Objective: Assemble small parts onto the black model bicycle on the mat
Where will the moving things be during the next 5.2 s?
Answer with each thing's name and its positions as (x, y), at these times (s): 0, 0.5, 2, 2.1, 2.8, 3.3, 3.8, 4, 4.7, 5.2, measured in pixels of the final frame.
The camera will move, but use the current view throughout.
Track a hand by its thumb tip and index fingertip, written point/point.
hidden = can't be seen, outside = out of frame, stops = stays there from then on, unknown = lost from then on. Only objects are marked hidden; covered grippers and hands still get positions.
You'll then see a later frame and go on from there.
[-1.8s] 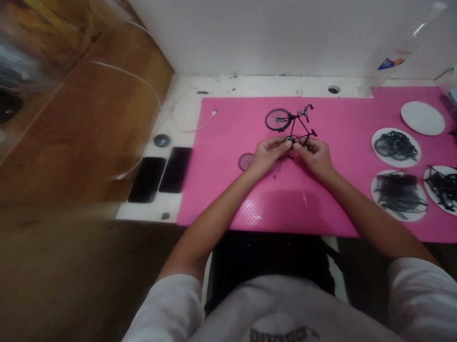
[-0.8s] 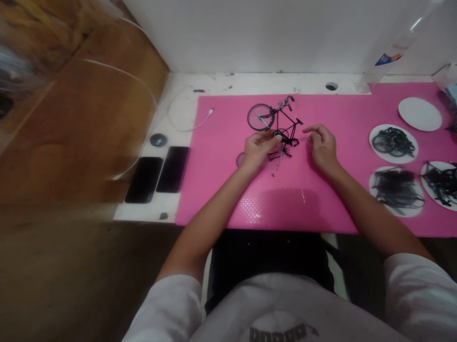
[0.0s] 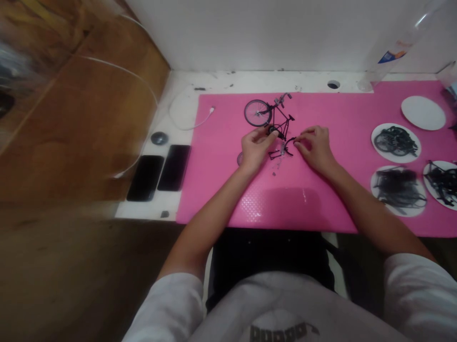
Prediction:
black model bicycle: (272, 117) (274, 119) (282, 129) (280, 129) (269, 120) (262, 119) (262, 120) (264, 120) (268, 123) (269, 125)
tiny bicycle part: hidden (298, 139) (290, 142) (289, 142) hidden hidden hidden hidden (290, 145) (292, 145)
left hand: (279, 130)/(272, 126) (282, 133)/(275, 130) (289, 140)/(286, 140) (289, 141)/(285, 139) (281, 131)/(273, 128) (272, 124)/(265, 126) (271, 124)/(264, 125) (273, 126)/(266, 126) (279, 131)/(270, 129) (281, 134)/(272, 131)
right hand: (296, 143)/(295, 142) (299, 135)/(300, 135) (291, 145)/(288, 145) (291, 145)/(289, 143) (295, 141)/(296, 138) (293, 142)/(297, 145) (289, 150)/(288, 152) (290, 151)/(287, 155) (291, 146)/(289, 149) (293, 145)/(291, 148)

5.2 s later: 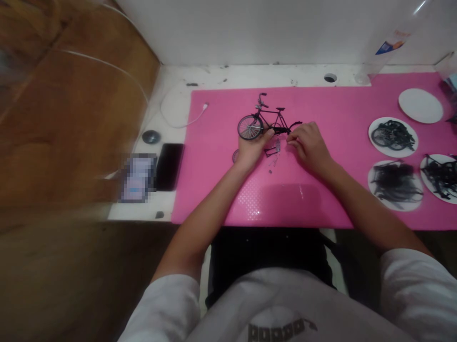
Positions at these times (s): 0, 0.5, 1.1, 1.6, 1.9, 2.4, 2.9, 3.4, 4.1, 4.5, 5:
black model bicycle: (264, 121) (268, 123) (275, 128) stops
left hand: (276, 130)/(267, 127) (278, 133)/(272, 128) (285, 139)/(279, 134) stops

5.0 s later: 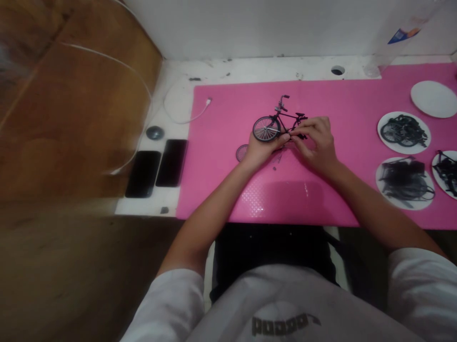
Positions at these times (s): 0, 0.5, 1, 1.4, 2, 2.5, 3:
black model bicycle: (278, 123) (275, 121) (269, 117) (267, 115) (271, 119) stops
left hand: (291, 135)/(284, 130) (288, 130)/(280, 127) (281, 124)/(273, 123) (278, 123)/(272, 124) (284, 125)/(278, 128) stops
right hand: (292, 138)/(290, 134) (308, 127)/(302, 124) (316, 126)/(325, 132) (308, 126)/(308, 128) (311, 124)/(309, 124) (312, 125)/(309, 124) (309, 107)/(308, 104)

